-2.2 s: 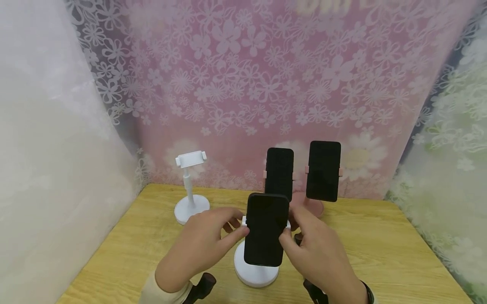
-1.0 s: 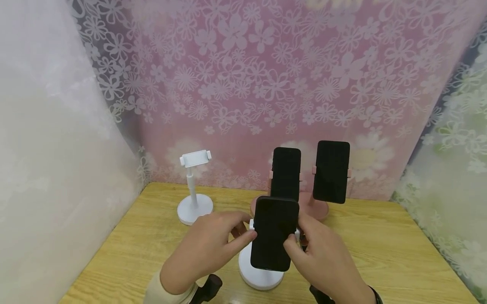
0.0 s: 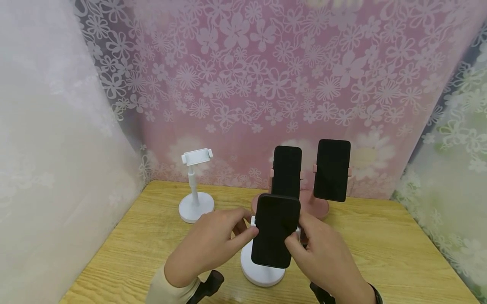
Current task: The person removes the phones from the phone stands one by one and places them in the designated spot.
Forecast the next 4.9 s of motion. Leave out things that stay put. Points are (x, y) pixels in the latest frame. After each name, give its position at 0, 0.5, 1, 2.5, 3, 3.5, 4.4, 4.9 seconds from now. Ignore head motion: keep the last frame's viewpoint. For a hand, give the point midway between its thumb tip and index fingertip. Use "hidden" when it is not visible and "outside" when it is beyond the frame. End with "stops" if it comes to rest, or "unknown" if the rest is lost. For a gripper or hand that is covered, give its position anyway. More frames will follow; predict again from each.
white phone stand: (264, 256) (264, 256) (264, 256) (260, 263) stops
left hand: (260, 228) (261, 229) (263, 229) (262, 229) (259, 238) stops

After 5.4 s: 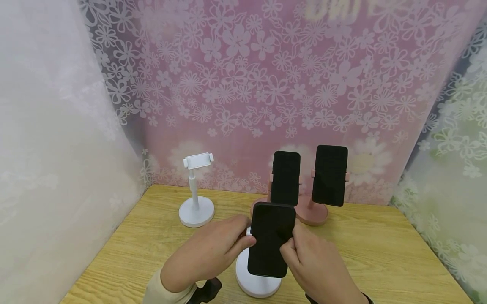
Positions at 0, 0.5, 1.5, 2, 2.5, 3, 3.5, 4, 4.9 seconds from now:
left hand: (257, 240) (256, 240) (259, 236) (258, 235) (260, 237) (260, 237) (268, 240) (263, 241) (261, 241)
right hand: (293, 239) (292, 230) (277, 211) (256, 212) (260, 210) (262, 210) (267, 211) (258, 214) (264, 213)

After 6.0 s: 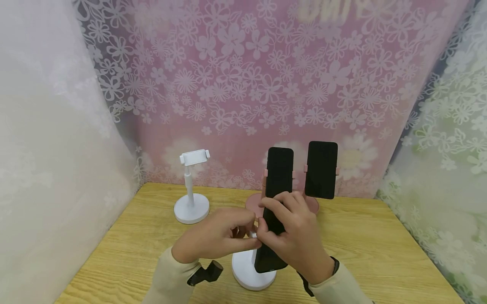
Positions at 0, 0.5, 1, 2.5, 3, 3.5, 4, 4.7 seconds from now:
black smartphone: (275, 234) (274, 238) (275, 241) (272, 241) (272, 241) (274, 242) (273, 243) (269, 250)
left hand: (259, 240) (259, 242) (262, 239) (263, 232) (268, 229) (273, 226) stops
right hand: (266, 211) (270, 213) (272, 213) (270, 212) (270, 213) (269, 214) (266, 217) (263, 225)

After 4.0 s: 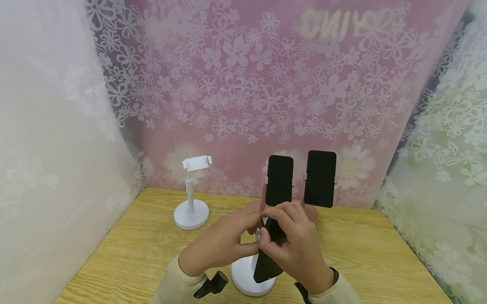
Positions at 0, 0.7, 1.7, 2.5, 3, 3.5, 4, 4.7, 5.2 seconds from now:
white phone stand: (255, 261) (256, 258) (256, 254) (255, 254) (256, 253) (256, 254) (256, 253) (257, 253) (261, 249)
black smartphone: (274, 246) (270, 252) (326, 288) (344, 274) (339, 267) (335, 269) (333, 269) (331, 258) (331, 258)
right hand: (268, 221) (264, 228) (320, 266) (334, 247) (326, 238) (320, 242) (321, 244) (316, 221) (299, 224)

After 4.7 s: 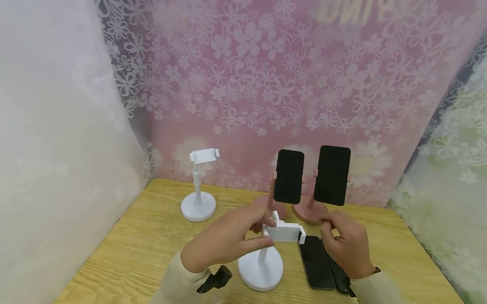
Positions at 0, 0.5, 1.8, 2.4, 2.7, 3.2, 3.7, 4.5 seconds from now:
white phone stand: (263, 253) (268, 250) (267, 249) (267, 249) (267, 249) (266, 250) (257, 247) (253, 238)
left hand: (280, 233) (276, 234) (277, 235) (277, 234) (276, 233) (276, 235) (275, 228) (270, 221)
right hand: (327, 221) (310, 227) (304, 230) (303, 229) (302, 229) (301, 231) stops

